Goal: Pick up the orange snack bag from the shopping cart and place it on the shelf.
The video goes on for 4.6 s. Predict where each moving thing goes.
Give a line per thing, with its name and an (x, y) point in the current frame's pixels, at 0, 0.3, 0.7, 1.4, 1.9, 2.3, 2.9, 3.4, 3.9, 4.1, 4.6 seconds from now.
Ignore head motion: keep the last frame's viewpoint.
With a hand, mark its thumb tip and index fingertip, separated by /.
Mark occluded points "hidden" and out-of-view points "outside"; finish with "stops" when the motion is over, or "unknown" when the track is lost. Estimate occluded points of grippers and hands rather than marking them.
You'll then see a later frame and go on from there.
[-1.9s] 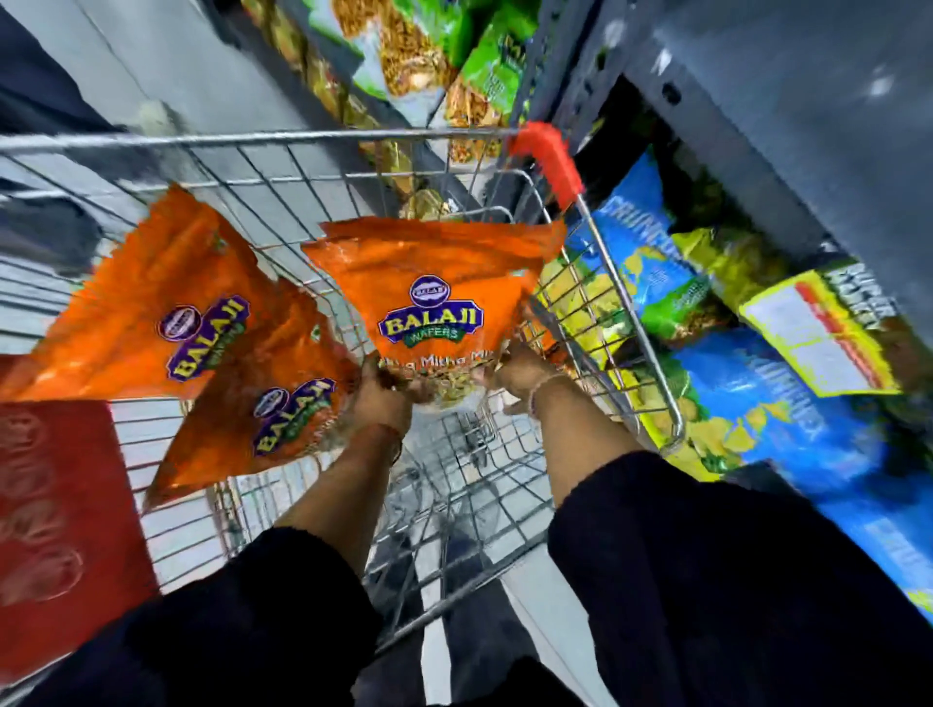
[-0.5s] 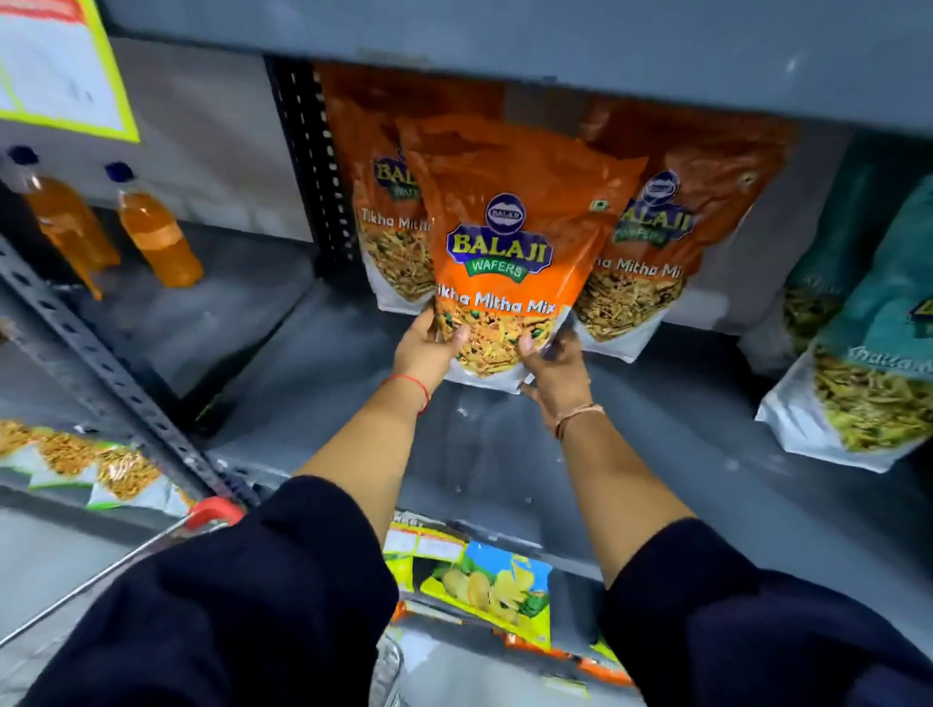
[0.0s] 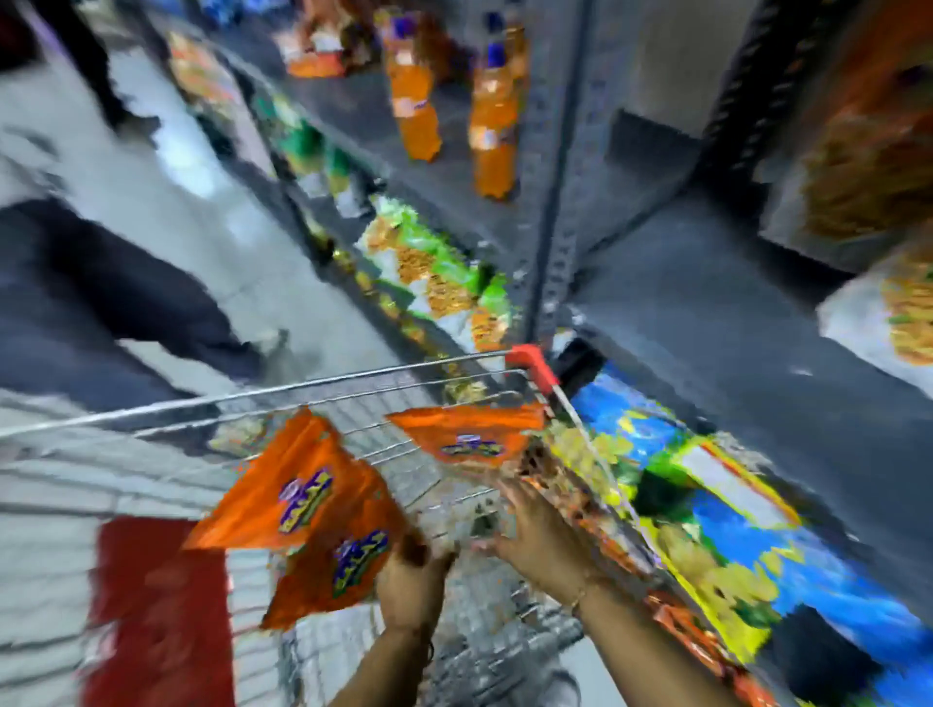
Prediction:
orange Balaji snack bag: (347, 551) (347, 551) (332, 519) outside outside outside hidden hidden hidden outside outside
orange Balaji snack bag: (280, 493) (280, 493) (280, 493) (280, 493) (280, 493) (280, 493) (280, 493) (289, 492) (293, 451) (451, 378) outside
right hand: (462, 535)/(481, 471) (416, 555)/(409, 487) (387, 552)/(383, 508) outside outside outside (420, 570)/(433, 496) (347, 511)/(351, 469) (356, 527)/(398, 458) (470, 521)/(534, 441) outside

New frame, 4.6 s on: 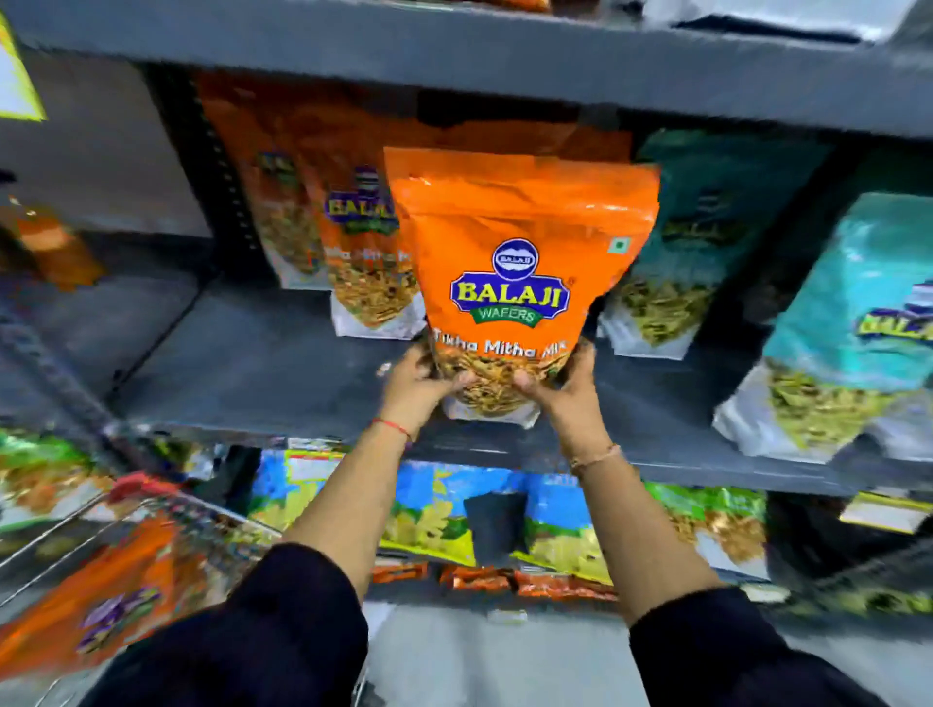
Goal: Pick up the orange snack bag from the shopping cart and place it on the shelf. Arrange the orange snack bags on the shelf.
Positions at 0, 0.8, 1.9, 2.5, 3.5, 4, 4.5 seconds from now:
orange Balaji snack bag: (364, 226) (364, 226) (364, 226) (364, 226) (358, 227) (358, 243) (265, 224)
orange Balaji snack bag: (102, 605) (102, 605) (87, 474) (710, 315) (695, 319) stops
left hand: (466, 381)/(449, 348) (175, 632)/(155, 650) (124, 573)/(111, 556) (632, 416)/(596, 375) (302, 282)/(306, 287) (285, 288)/(312, 309) (219, 281)/(244, 307)
right hand: (511, 378)/(549, 339) (152, 637)/(201, 562) (184, 553)/(212, 494) (686, 406)/(695, 388) (353, 313)/(398, 282) (392, 307)/(402, 305) (302, 312)/(347, 299)

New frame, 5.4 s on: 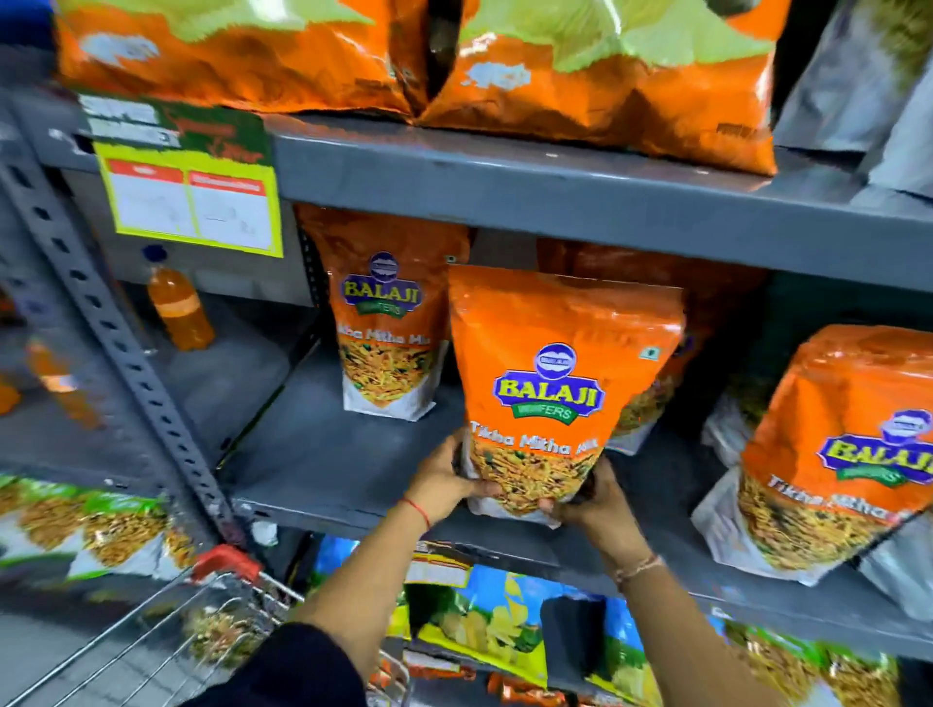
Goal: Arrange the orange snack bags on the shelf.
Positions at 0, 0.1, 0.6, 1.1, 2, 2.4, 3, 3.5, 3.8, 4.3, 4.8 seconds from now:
orange Balaji snack bag: (663, 372) (663, 372) (663, 372) (663, 372) (562, 349) (567, 256) stops
orange Balaji snack bag: (547, 391) (478, 380) (363, 365) (333, 368) stops
orange Balaji snack bag: (838, 459) (838, 459) (838, 459) (838, 459) (838, 459) (838, 459) (798, 448) (571, 412) (574, 414) (576, 421) (568, 416)
left hand: (508, 493)/(485, 437) (438, 485)/(425, 436) (331, 465)/(325, 417) (549, 454)/(531, 428) (554, 422)/(528, 388) (658, 527)/(604, 472) (695, 544)/(661, 494) (505, 510)/(494, 466) (508, 505)/(497, 457) (499, 402)/(500, 399) (735, 572)/(719, 581)
right hand: (536, 509)/(562, 458) (473, 501)/(504, 446) (357, 477)/(399, 425) (652, 444)/(673, 439) (601, 431)/(617, 417) (790, 635)/(800, 610) (768, 567)/(774, 518) (577, 530)/(592, 493) (583, 525)/(606, 479) (657, 427)/(668, 433) outside

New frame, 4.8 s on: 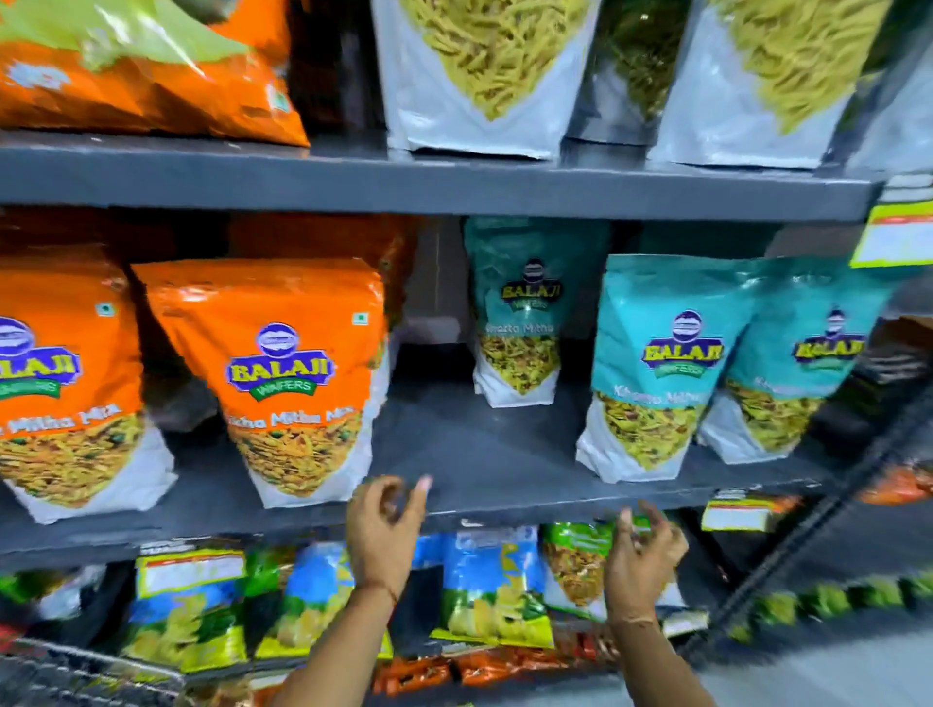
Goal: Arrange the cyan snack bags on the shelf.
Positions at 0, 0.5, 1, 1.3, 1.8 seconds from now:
cyan Balaji snack bag: (671, 364) (648, 364) (558, 366) (566, 362) (566, 362)
cyan Balaji snack bag: (802, 357) (802, 357) (802, 357) (802, 357) (752, 362)
left hand: (430, 477)/(414, 486) (625, 452)/(580, 411) (545, 461)/(502, 414) (666, 507)/(616, 471) (719, 437)/(678, 404)
right hand: (621, 498)/(628, 504) (654, 454)/(654, 411) (564, 459)/(576, 419) (775, 458)/(767, 459) (776, 426)/(769, 419)

